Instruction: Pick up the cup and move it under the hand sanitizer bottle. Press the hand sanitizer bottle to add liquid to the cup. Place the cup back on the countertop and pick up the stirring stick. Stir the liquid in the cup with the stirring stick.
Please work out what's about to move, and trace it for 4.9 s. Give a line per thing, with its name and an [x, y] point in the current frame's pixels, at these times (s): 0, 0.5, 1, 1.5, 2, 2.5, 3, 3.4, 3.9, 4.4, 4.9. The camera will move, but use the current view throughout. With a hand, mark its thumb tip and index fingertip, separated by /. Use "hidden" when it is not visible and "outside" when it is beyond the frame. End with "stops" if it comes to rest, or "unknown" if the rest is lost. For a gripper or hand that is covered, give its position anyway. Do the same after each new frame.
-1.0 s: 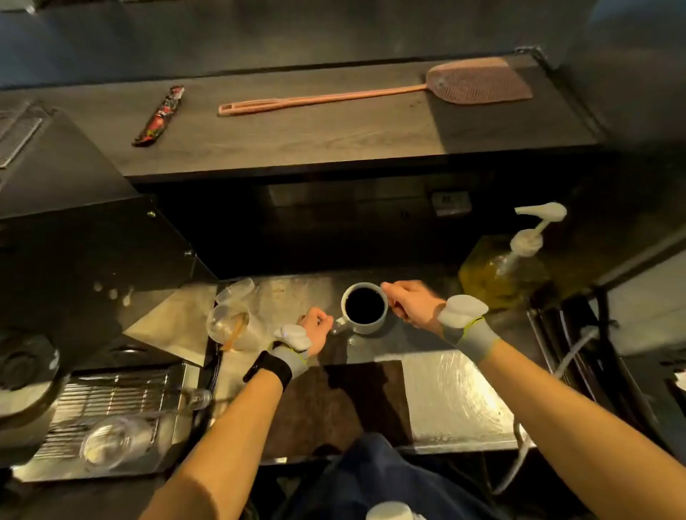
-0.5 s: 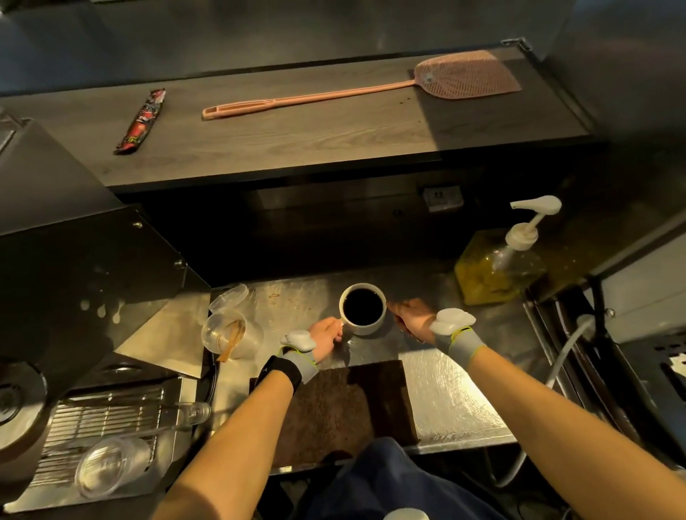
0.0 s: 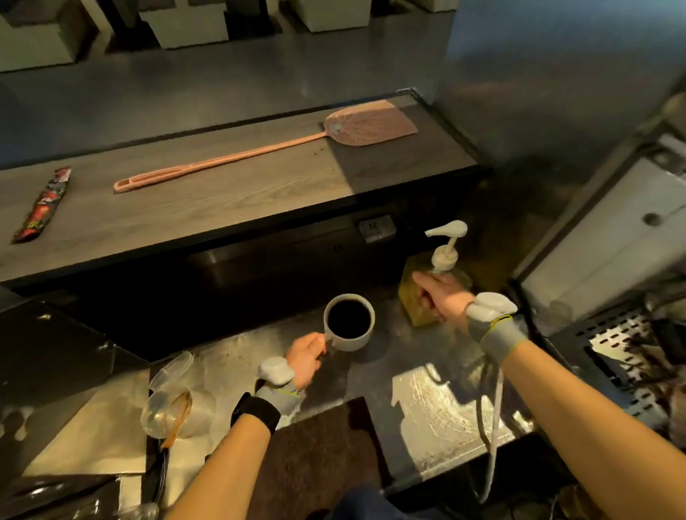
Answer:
white cup of dark liquid: [349, 322] [406, 250] [418, 254] [410, 260] [354, 305] [253, 380] [243, 423] [239, 417] [259, 388] [261, 387] [273, 382]
wooden stirring stick: hidden hidden hidden hidden hidden hidden hidden hidden [224, 367] [255, 360] [280, 353]
left hand: [320, 336]/[325, 351] [376, 261]/[384, 269] [383, 264]/[391, 277] [378, 269]/[388, 277] [325, 326]/[332, 342] [239, 411]/[250, 424] [234, 429]/[244, 434] [232, 424]/[245, 439] [251, 417]/[251, 428] [256, 408]/[260, 419] [255, 412]/[263, 418]
right hand: [416, 273]/[425, 294] [445, 211]/[450, 250] [441, 219]/[448, 256] [444, 224]/[443, 260] [390, 262]/[394, 296] [244, 336]/[252, 339] [172, 441]/[158, 436] [156, 434]/[164, 431] [214, 356]/[217, 354] [271, 385]/[276, 380] [275, 343]/[280, 340]

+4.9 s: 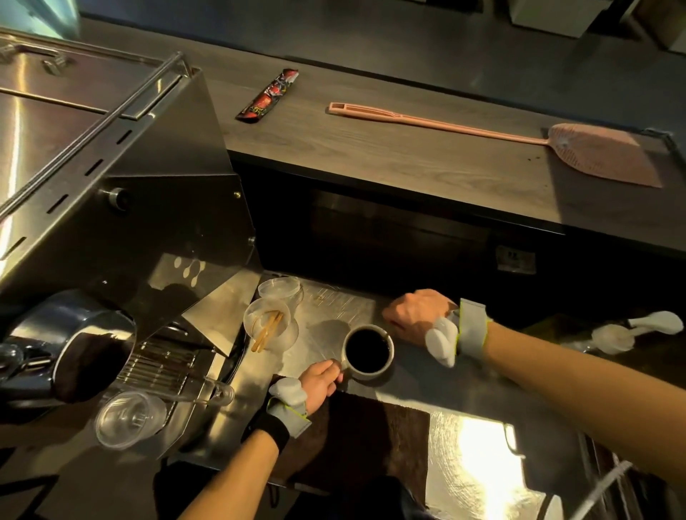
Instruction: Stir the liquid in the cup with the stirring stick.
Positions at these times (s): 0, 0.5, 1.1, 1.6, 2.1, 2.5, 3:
wooden stirring stick: [387, 331] [361, 332] [361, 336] [364, 356] [374, 351] [384, 329] hidden
left hand: [334, 365]/[342, 376] [337, 364]/[339, 380] [338, 363]/[338, 381] [338, 365]/[340, 381] [334, 372]/[338, 363] [291, 410]/[301, 413] outside
right hand: [388, 320]/[391, 319] [362, 318]/[364, 313] [369, 316]/[368, 318] [365, 343]/[365, 343] [379, 344]/[379, 341] [391, 326]/[394, 320] [232, 483]/[234, 469]

